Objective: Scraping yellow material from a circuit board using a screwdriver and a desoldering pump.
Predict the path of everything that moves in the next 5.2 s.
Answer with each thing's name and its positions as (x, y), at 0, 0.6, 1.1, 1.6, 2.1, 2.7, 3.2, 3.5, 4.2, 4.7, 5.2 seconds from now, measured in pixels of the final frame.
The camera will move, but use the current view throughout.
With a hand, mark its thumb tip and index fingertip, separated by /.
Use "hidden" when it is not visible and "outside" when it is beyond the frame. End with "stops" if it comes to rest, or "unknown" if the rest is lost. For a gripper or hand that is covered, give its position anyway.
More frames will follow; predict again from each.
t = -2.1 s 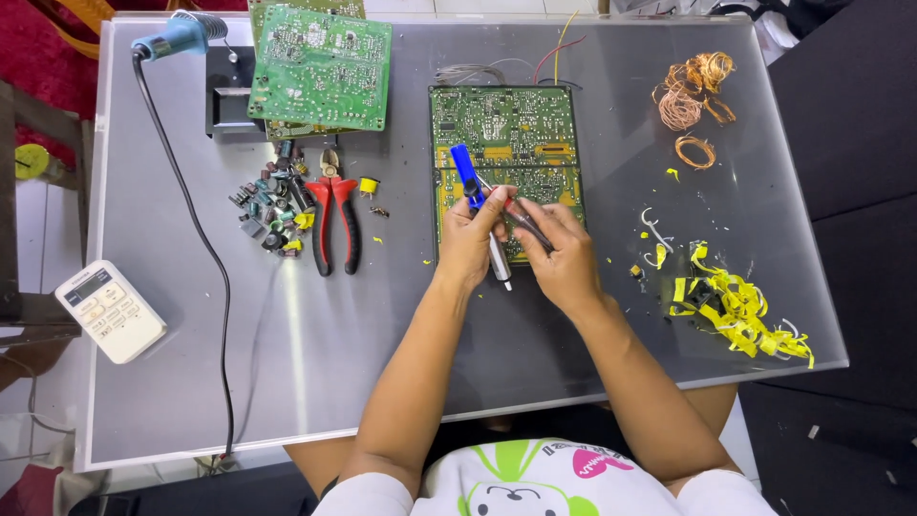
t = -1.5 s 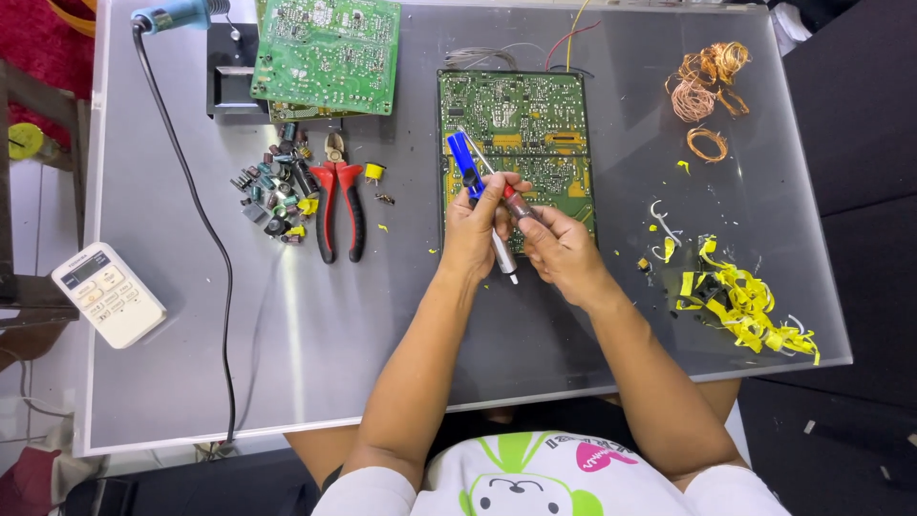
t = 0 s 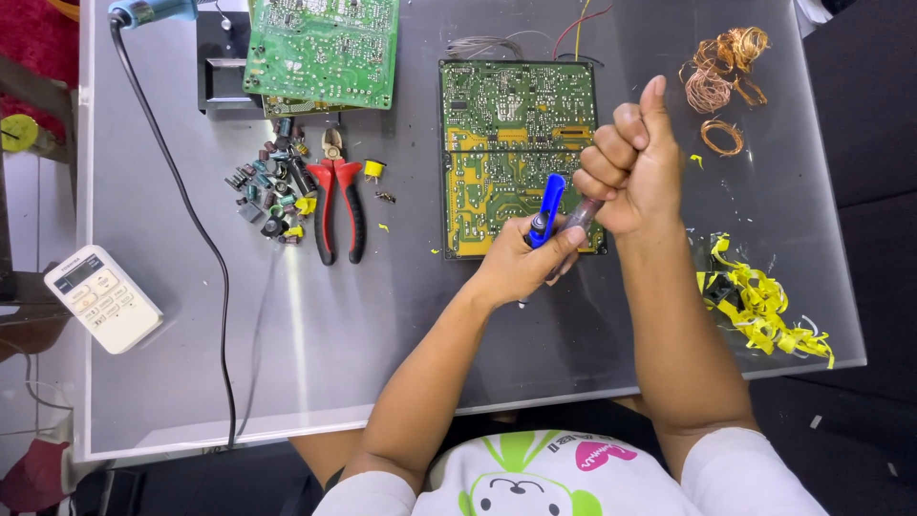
blue and silver desoldering pump: (540, 229) (558, 231) (545, 255) (577, 242) (562, 230) (583, 245) (558, 242) (545, 211) (563, 227) (553, 249) (546, 251)
screwdriver with clear handle and red collar: (596, 198) (603, 198) (598, 209) (621, 211) (596, 185) (608, 201) (599, 191) (584, 156) (593, 183) (597, 217) (603, 212)
left hand: (582, 232)/(562, 270) (595, 238)/(575, 256) (561, 233)/(589, 272) (604, 249)/(580, 266) (590, 232)/(574, 237) (599, 252)/(581, 232) (583, 223)/(607, 239) (571, 212)/(563, 196) (575, 244)/(558, 245) (581, 261)/(574, 271) (585, 240)/(603, 250)
right hand: (663, 80)/(641, 147) (658, 88)/(637, 143) (705, 89)/(657, 150) (685, 91)/(654, 161) (621, 132)/(597, 151) (670, 100)/(643, 124) (647, 102)/(604, 95) (591, 120)/(586, 120) (640, 108)/(613, 164) (665, 115)/(645, 188) (677, 99)/(658, 172)

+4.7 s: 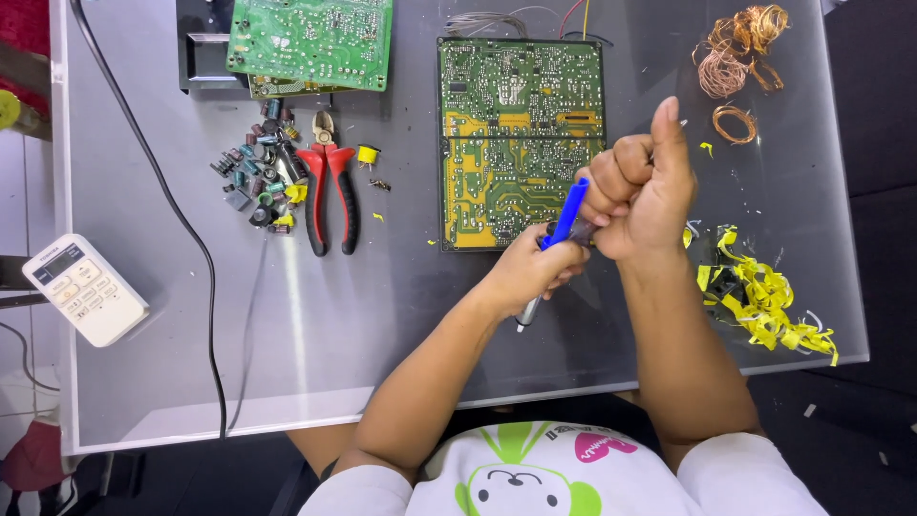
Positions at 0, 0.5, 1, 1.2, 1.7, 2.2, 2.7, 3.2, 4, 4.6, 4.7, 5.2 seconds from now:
blue and silver desoldering pump: (555, 247) (548, 250) (474, 184) (479, 167) (488, 177) stops
screwdriver with clear handle and red collar: (602, 212) (607, 207) (615, 166) (618, 171) (614, 178) (627, 220) (622, 226) (767, 193) (601, 171) (694, 172) (716, 169) (593, 201)
left hand: (583, 257)/(575, 267) (589, 236)/(607, 246) (465, 160)/(460, 138) (489, 162)/(442, 121) (561, 216)/(573, 144) (605, 254)/(583, 255) (599, 251)/(572, 257) (622, 264)/(581, 271) (570, 211)/(540, 234) (575, 223)/(556, 220) (572, 222)/(553, 219) (572, 230)/(559, 221)
right hand: (679, 105)/(654, 183) (692, 87)/(667, 165) (689, 117)/(661, 135) (685, 124)/(660, 139) (716, 115)/(668, 153) (708, 136)/(683, 212) (763, 123)/(713, 198) outside (650, 177)/(608, 144) (698, 165)/(705, 145) (719, 166)/(729, 142) (629, 186)/(627, 160)

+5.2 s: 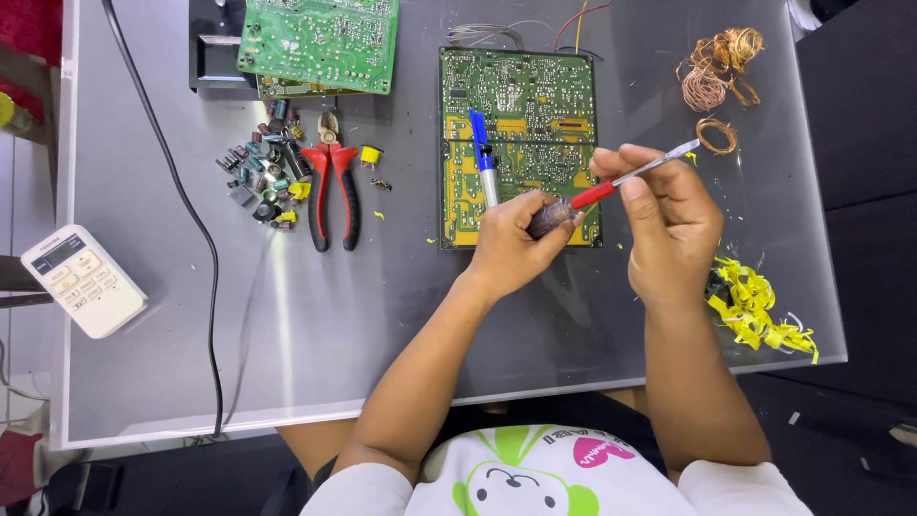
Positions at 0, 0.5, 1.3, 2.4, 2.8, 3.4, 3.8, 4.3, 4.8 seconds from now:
blue and silver desoldering pump: (487, 175) (487, 175) (487, 175) (491, 185) (498, 185) (494, 188) (446, 149) (435, 146) (447, 144)
screwdriver with clear handle and red collar: (592, 195) (582, 204) (585, 186) (623, 206) (640, 209) (609, 189) (605, 168) (619, 162) (604, 168)
left hand: (570, 225)/(558, 216) (558, 220)/(547, 212) (563, 219)/(551, 183) (476, 188)/(493, 162) (495, 230)/(519, 216) (503, 213)/(514, 191) (439, 155)/(423, 135) (430, 150)/(402, 132) (442, 146)/(424, 136)
right hand: (627, 178)/(625, 154) (601, 190)/(610, 189) (548, 209)/(563, 177) (618, 230)/(625, 180) (641, 200)/(631, 185) (604, 177)/(611, 176) (612, 155)/(615, 156) (625, 154)/(630, 151) (606, 160)/(615, 159)

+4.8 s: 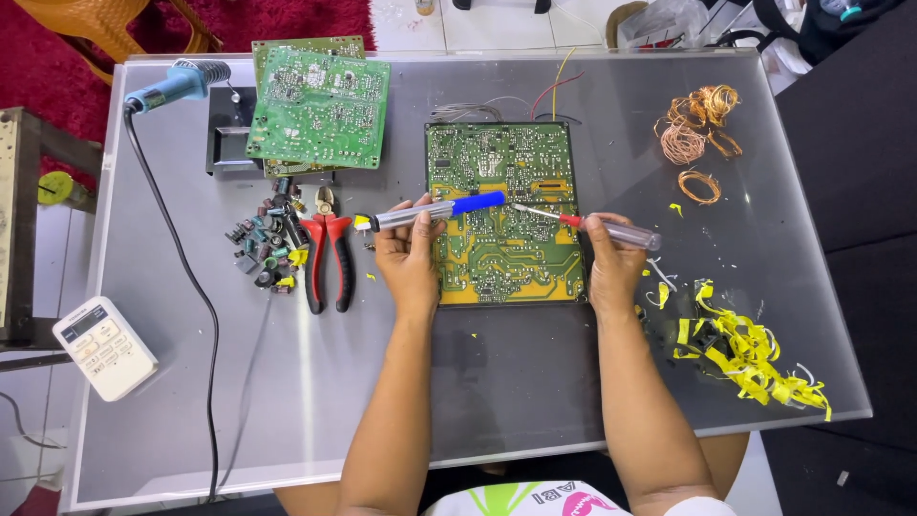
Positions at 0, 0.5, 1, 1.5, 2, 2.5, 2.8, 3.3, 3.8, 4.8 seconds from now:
right hand: (587, 218)/(597, 216) (604, 215)/(608, 216) (608, 216)/(612, 217) (603, 218)/(605, 220) (611, 218)/(613, 220) (612, 220)/(612, 222) (609, 219)/(610, 222) (614, 217)/(617, 215) (594, 223)/(599, 222) (596, 222)/(603, 222)

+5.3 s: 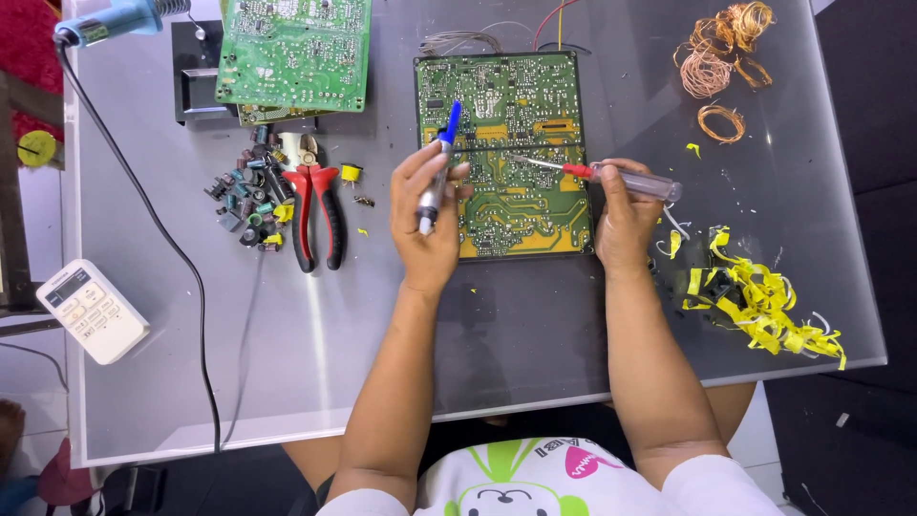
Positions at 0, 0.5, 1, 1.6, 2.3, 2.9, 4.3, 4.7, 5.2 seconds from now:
blue and silver desoldering pump: (440, 165) (428, 152) (411, 170) (397, 166) (374, 167) (384, 162) (392, 175) stops
screwdriver with clear handle and red collar: (596, 175) (597, 177) (601, 170) (602, 171) (600, 172) (563, 136) (629, 164) stops
left hand: (447, 183)/(443, 157) (432, 181)/(440, 147) (438, 174)/(427, 170) (439, 176)/(335, 170) (410, 173)/(385, 152) (419, 172)/(393, 147) (428, 170)/(411, 163) stops
right hand: (608, 165)/(613, 162) (608, 167)/(613, 165) (616, 164)/(620, 161) (619, 162)/(621, 162) (621, 160)/(621, 162) (549, 136)/(563, 130) (647, 147)/(641, 153) stops

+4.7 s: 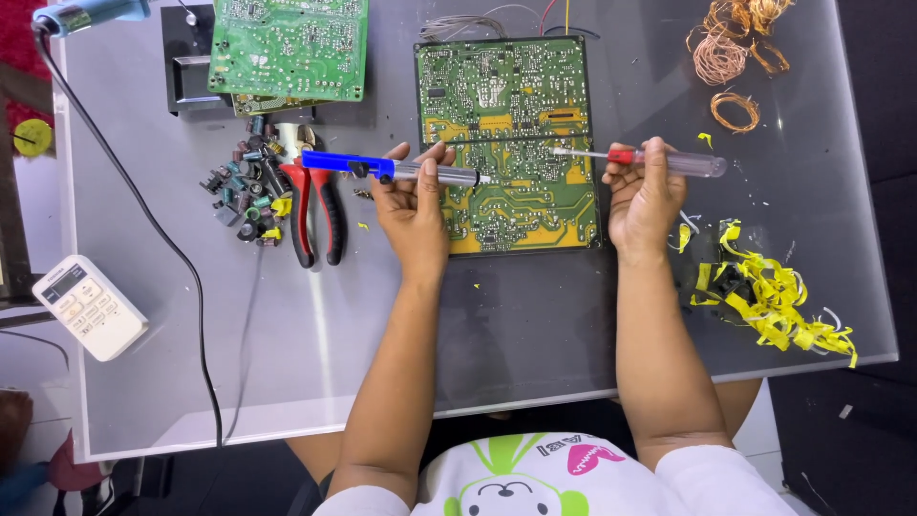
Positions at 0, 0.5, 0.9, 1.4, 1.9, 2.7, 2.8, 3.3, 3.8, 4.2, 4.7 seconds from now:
screwdriver with clear handle and red collar: (638, 158) (637, 161) (637, 156) (632, 155) (634, 152) (641, 152) (632, 155) (643, 152) (649, 159) (646, 159) (663, 158)
right hand: (657, 141)/(649, 146) (652, 142)/(647, 147) (652, 142)/(652, 145) (645, 144)/(646, 144) (653, 145)/(644, 141) (663, 145)/(654, 142) (652, 146)/(644, 144) (662, 144)/(655, 142) (672, 147)/(660, 148) (668, 145)/(656, 148) (686, 146)/(672, 148)

